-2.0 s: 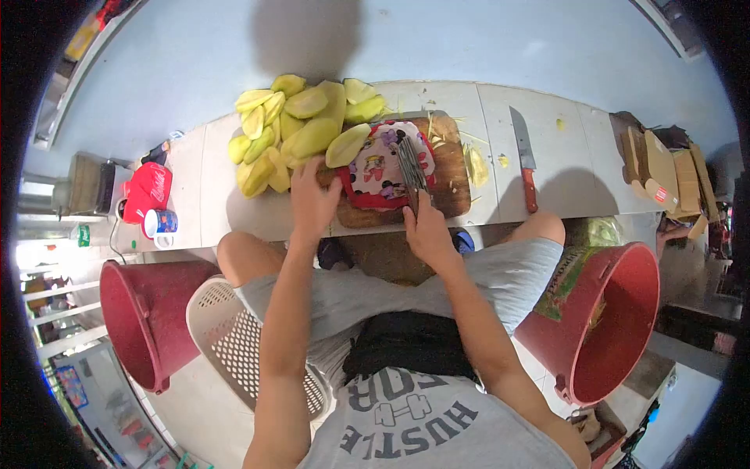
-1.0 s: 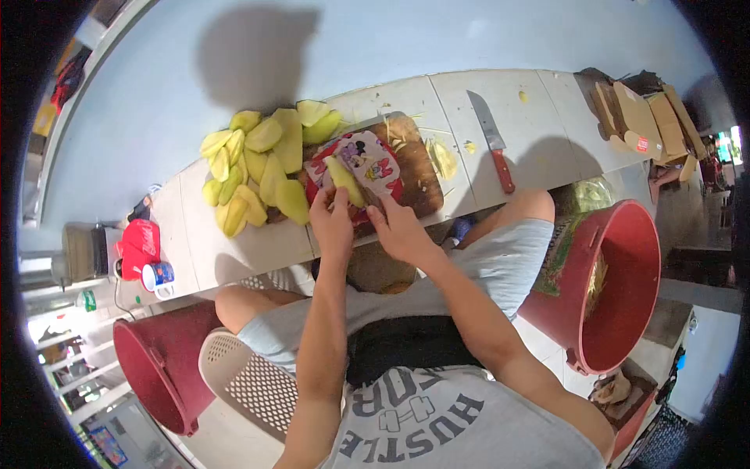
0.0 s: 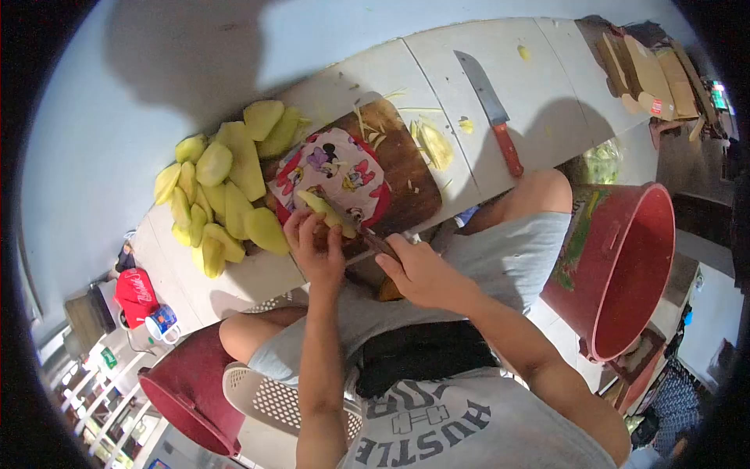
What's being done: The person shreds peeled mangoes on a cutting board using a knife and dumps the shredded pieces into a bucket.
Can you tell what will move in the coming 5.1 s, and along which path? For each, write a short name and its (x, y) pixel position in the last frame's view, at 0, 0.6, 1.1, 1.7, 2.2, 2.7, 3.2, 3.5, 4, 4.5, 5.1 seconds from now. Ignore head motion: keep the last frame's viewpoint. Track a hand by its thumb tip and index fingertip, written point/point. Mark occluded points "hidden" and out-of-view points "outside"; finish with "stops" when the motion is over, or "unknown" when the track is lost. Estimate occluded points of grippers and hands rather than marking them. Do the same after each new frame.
striped knife with brown handle: (352, 222) (345, 236) (337, 219) (337, 229) (337, 233) (331, 225) (334, 222) (335, 233) (334, 235) (334, 224) (335, 237)
right hand: (380, 258)/(389, 250) (372, 280)/(390, 266) (361, 253)/(380, 245) (366, 266)/(383, 256) (366, 274)/(388, 264) (357, 263)/(378, 253) (356, 251)/(375, 243) (363, 270)/(384, 262) (365, 274)/(384, 264) (355, 255)/(371, 251) (360, 270)/(372, 261)

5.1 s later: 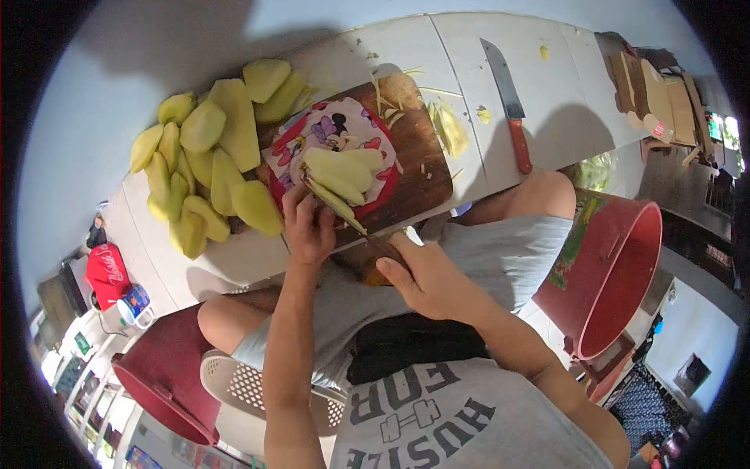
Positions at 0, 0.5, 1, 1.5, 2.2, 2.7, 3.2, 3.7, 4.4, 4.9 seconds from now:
striped knife with brown handle: (349, 223) (341, 208) (375, 196) (379, 113) (361, 98) (348, 119) (395, 111) (384, 166) (417, 153) (448, 140)
pale peeled mango piece: (336, 182) (339, 177) (344, 182) (359, 175) (343, 189) (336, 192) (352, 184) (345, 187) (379, 203) (346, 187)
left hand: (325, 205)/(315, 192) (325, 199)/(317, 188) (337, 201)/(321, 189) (374, 186)/(349, 149) (358, 201)/(328, 175) (352, 204)/(321, 178) (368, 187)/(347, 156) (363, 209)/(349, 177) (369, 204)/(382, 193) (345, 144)/(354, 140)
right hand: (379, 263)/(387, 251) (358, 229)/(370, 225) (399, 237)/(403, 232) (401, 177)/(412, 149) (380, 163)/(388, 133) (361, 166)/(370, 138) (399, 179)/(412, 151) (414, 221)/(422, 195) (454, 202)/(448, 178) (463, 186)/(468, 164)

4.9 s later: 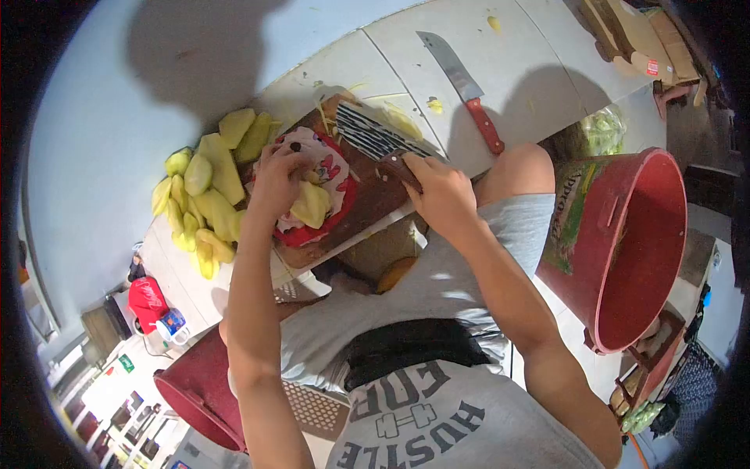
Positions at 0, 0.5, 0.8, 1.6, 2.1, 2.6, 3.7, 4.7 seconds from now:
striped knife with brown handle: (379, 141) (371, 147) (367, 152) (364, 154) (306, 194) (300, 205) (303, 204) (295, 226)
left hand: (300, 167)/(309, 161) (332, 200)/(309, 168) (330, 201)/(309, 169) (324, 210)/(306, 186) (307, 232)/(293, 212) (307, 230)/(302, 210) (306, 234)/(302, 215) (306, 232)/(300, 220)
right hand: (407, 180)/(405, 158) (401, 191)/(402, 168) (397, 194)/(399, 171) (391, 199)/(397, 172) (337, 225)/(346, 200) (331, 233)/(341, 214) (334, 226)/(340, 209) (330, 244)/(336, 232)

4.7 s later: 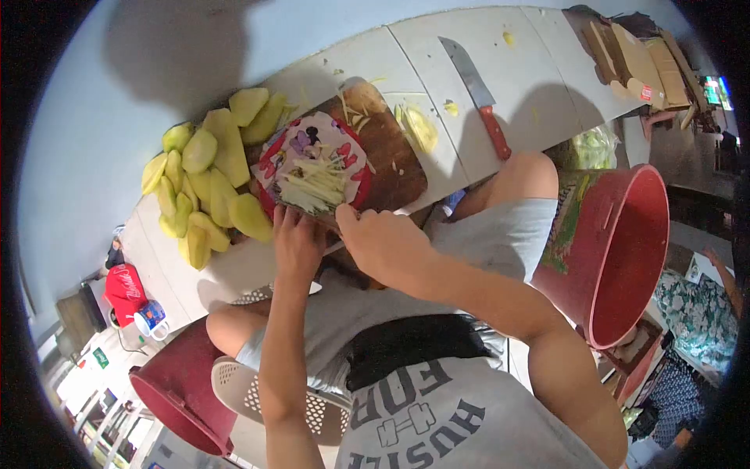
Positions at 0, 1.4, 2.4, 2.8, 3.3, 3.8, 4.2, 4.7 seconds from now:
left hand: (316, 220)/(311, 208) (319, 228)/(315, 213) (317, 232)/(316, 219) (318, 238)/(316, 223) (314, 233)/(312, 219) (312, 237)/(310, 225) (313, 237)/(312, 227) (308, 238)/(307, 230)
right hand: (350, 232)/(357, 220) (352, 239)/(362, 228) (355, 245)/(361, 235) (361, 253)/(364, 243) (353, 245)/(363, 236) (350, 249)/(360, 236) (347, 263)/(358, 249) (345, 259)/(354, 247)

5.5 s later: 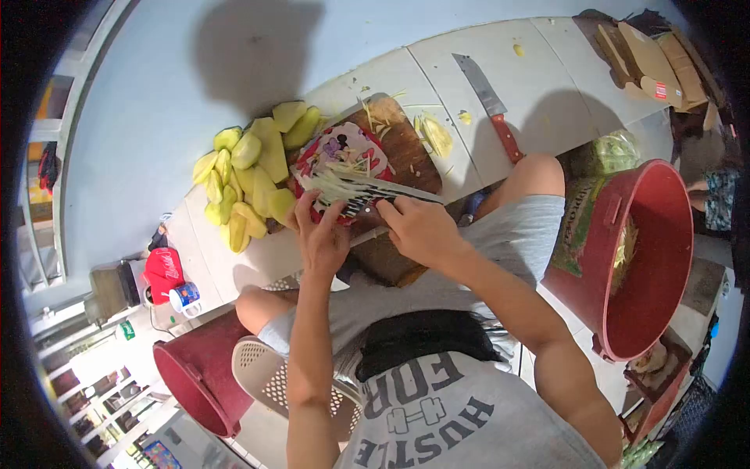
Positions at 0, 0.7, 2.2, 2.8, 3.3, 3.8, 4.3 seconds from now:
striped knife with brown handle: (366, 193) (396, 193) (649, 133) (700, 237) (623, 168) (437, 161) (354, 180)
red-edged Minnie Mouse cloth: (340, 170) (340, 173) (550, 132) (619, 252) (400, 148) (346, 164) (346, 164)
pale peeled mango piece: (337, 185) (337, 188) (576, 168) (631, 285) hidden hidden hidden
left hand: (335, 226)/(341, 202) (306, 202)/(294, 183) (535, 165)/(515, 123) (632, 250)/(637, 230) (372, 170)/(353, 125) (294, 233)/(283, 224) (294, 205)/(261, 201)
right hand: (394, 231)/(385, 205) (429, 236)/(426, 210) (624, 154)/(651, 139) (675, 267)/(690, 264) (606, 210)/(622, 197) (457, 211)/(470, 188) (371, 207)/(381, 192)

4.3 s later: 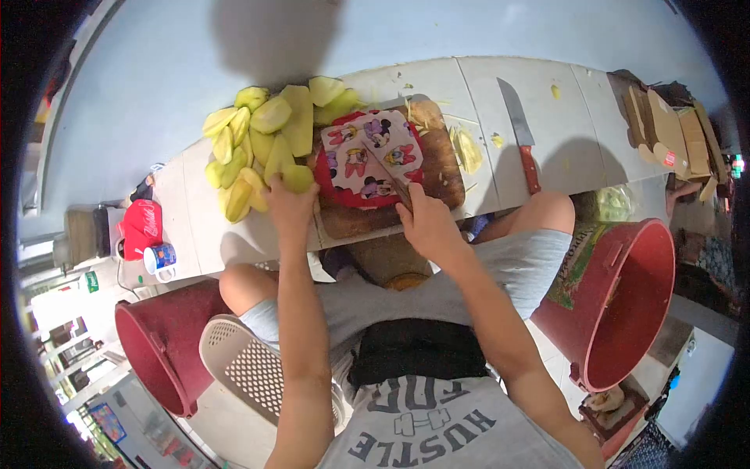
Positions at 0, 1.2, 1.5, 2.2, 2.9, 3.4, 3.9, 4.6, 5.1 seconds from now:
striped knife with brown handle: (388, 174) (385, 184) (390, 182) (384, 185) (376, 178) (375, 172) (370, 175) (376, 187) (375, 186)
greenish peeled mango piece: (294, 178) (358, 170) (364, 172) stops
left hand: (311, 184)/(276, 173) (364, 182)/(348, 168) stops
right hand: (400, 205)/(412, 192) (390, 209)/(404, 202) (397, 208)/(412, 202) (403, 231)/(419, 219) (398, 225)/(414, 218) (390, 208)/(404, 200) (387, 207)/(401, 201) (401, 231)/(418, 223) (399, 229)/(416, 221)

